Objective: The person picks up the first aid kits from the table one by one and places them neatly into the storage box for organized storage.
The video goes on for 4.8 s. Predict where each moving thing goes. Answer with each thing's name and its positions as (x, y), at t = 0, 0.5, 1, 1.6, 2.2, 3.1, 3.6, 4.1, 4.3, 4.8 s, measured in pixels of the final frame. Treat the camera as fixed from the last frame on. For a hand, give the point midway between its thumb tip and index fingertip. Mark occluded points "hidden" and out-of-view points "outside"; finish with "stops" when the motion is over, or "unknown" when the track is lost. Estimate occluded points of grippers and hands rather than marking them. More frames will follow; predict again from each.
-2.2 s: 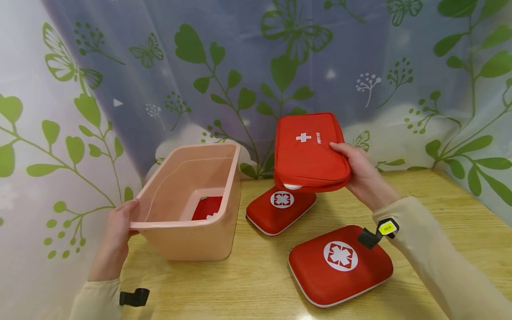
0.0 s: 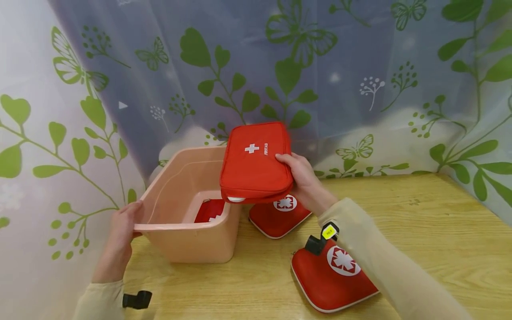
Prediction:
red soft first aid pouch with white cross: (256, 162) (243, 164) (232, 167) (215, 171) (205, 170) (198, 179) (200, 192) (205, 192) stops
right hand: (275, 154) (264, 156) (253, 159) (236, 160) (227, 161) (211, 163) (207, 173) (198, 186) (200, 188) unknown

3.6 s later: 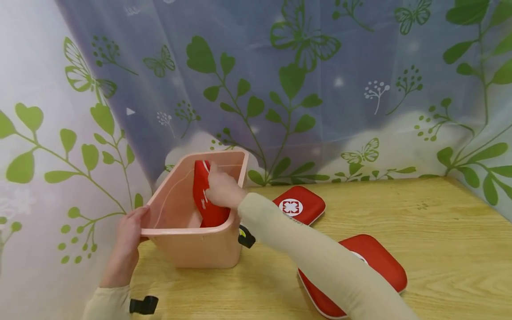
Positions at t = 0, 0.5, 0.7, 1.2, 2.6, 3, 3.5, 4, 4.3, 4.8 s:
red hard first aid case with round emblem: (370, 258) (370, 258) (370, 258) (370, 258) (370, 258) (370, 258) (370, 258) (370, 258) (370, 258) (350, 274)
right hand: (212, 177) (203, 190) (205, 192) unknown

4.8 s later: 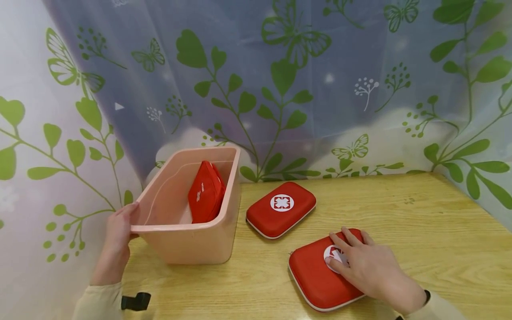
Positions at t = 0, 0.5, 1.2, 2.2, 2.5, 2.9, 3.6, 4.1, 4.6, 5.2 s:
red hard first aid case with round emblem: (338, 268) (332, 264) (337, 249) (345, 248) (341, 248) (341, 247) (340, 246) (342, 246) (335, 236) (323, 220)
right hand: (324, 244) (324, 246) (325, 232) (336, 221) (347, 224) (344, 224) (340, 228) (341, 224) (337, 217) (328, 205)

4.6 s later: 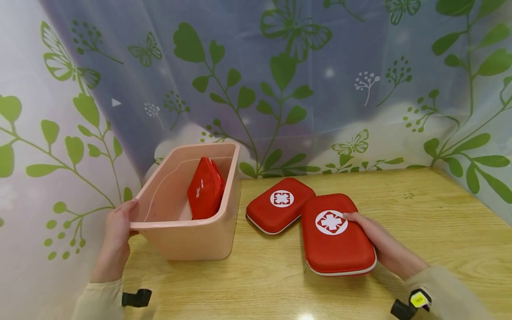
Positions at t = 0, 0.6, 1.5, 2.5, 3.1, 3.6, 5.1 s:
red hard first aid case with round emblem: (337, 234) (324, 219) (313, 195) (299, 175) (289, 166) (279, 162) (231, 163)
right hand: (337, 213) (328, 201) (320, 178) (308, 158) (301, 150) (290, 146) (246, 148)

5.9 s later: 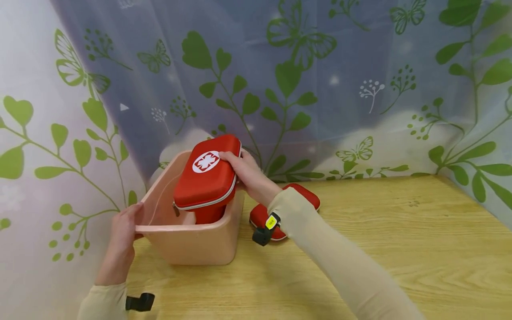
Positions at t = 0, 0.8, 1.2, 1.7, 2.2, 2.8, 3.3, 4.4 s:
red hard first aid case with round emblem: (208, 172) (192, 186) (193, 203) stops
red hard first aid case with round emblem: (266, 214) (266, 214) (266, 214) (266, 214) (266, 214) (266, 214) (284, 211) (287, 216)
right hand: (224, 152) (207, 165) (203, 176) (206, 182) (236, 175) (272, 182) (276, 200) (282, 212)

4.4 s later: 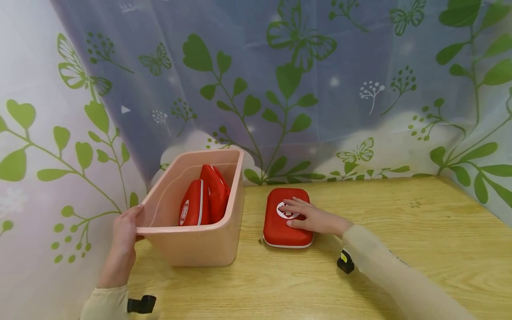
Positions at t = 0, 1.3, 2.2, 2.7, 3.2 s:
right hand: (283, 214) (294, 203) (287, 213) (290, 206) (297, 198)

